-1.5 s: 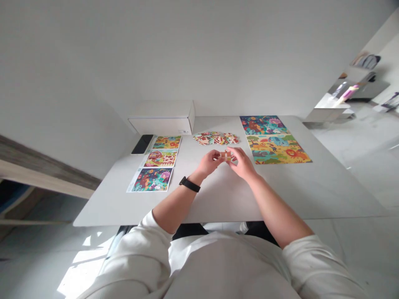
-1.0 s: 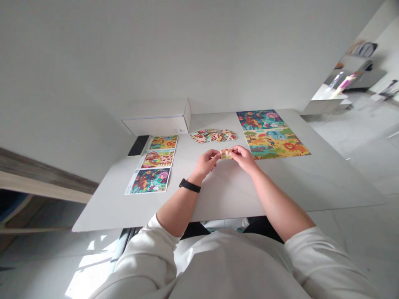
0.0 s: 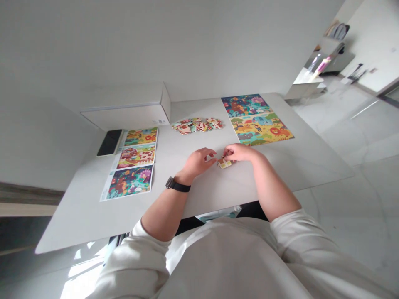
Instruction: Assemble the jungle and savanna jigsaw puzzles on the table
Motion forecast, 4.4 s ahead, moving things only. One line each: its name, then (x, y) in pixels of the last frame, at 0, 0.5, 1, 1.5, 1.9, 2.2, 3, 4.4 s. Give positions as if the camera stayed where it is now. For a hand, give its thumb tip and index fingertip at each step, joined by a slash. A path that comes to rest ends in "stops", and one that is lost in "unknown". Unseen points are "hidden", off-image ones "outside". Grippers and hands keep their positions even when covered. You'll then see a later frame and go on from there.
left hand: (215, 160)/(216, 156) (221, 168)/(221, 162) (220, 169)/(221, 164) (220, 165)/(220, 165) (196, 146)/(198, 144) (190, 145)/(190, 140) (189, 145)/(191, 140) (190, 146)/(195, 143)
right hand: (225, 160)/(224, 157) (226, 163)/(224, 158) (227, 163)/(225, 158) (226, 164)/(226, 160) (224, 147)/(223, 145) (210, 142)/(207, 132) (187, 133)/(183, 122) (200, 134)/(193, 130)

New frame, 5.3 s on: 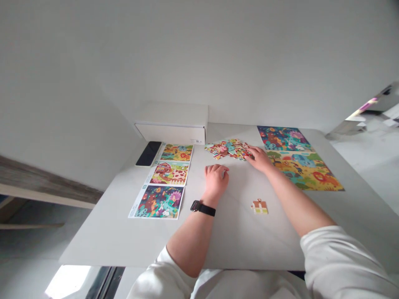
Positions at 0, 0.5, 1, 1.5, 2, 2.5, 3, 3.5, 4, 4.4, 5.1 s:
light green puzzle piece: hidden hidden hidden (230, 161) (231, 161) (244, 159) (251, 166) (233, 166) (211, 157) stops
left hand: (224, 173)/(229, 171) (224, 173)/(228, 172) (225, 173)/(229, 172) (225, 173)/(229, 173) (225, 174)/(229, 172) (225, 173)/(229, 170) (232, 171)/(232, 167) (233, 168)/(228, 168) (213, 158)/(209, 158) (213, 157)/(214, 155) (220, 159)/(221, 158)
right hand: (245, 156)/(244, 148) (250, 155)/(249, 149) (239, 160)/(235, 160) (238, 162)/(235, 163) (234, 165)/(226, 155) (245, 159)/(246, 157) (256, 168)/(258, 167) (247, 173)/(247, 168) (252, 170)/(250, 167) (256, 167)/(254, 165) (249, 159)/(247, 153)

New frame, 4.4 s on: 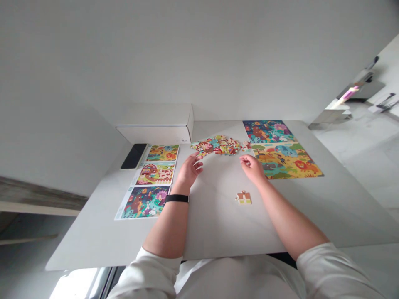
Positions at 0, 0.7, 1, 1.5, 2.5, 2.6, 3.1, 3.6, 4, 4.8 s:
red, white and orange puzzle piece: hidden hidden hidden hidden hidden hidden (236, 146) (235, 145) (251, 155) (242, 177)
left hand: (197, 154)/(198, 152) (203, 156)/(205, 155) (207, 158)/(209, 157) (223, 166)/(224, 161) (232, 165)/(236, 157) (232, 165)/(236, 157) (233, 164)/(236, 158) (233, 164)/(236, 158) (232, 157)/(237, 154) (241, 181)/(235, 173)
right hand: (241, 161)/(239, 159) (235, 153)/(233, 148) (231, 158)/(226, 155) (235, 152)/(232, 147) (236, 150)/(236, 145) (235, 150)/(236, 145) (234, 148)/(235, 145) (237, 147)/(238, 144) (254, 156)/(258, 155) (246, 177)/(248, 174)

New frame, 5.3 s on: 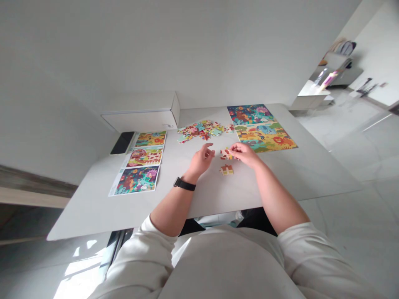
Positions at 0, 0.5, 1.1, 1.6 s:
left hand: (215, 153)/(214, 146) (221, 167)/(223, 158) (222, 172)/(226, 165) (222, 172)/(226, 167)
right hand: (227, 152)/(230, 153) (226, 159)/(229, 158) (228, 161)/(228, 160) (228, 162)/(227, 160)

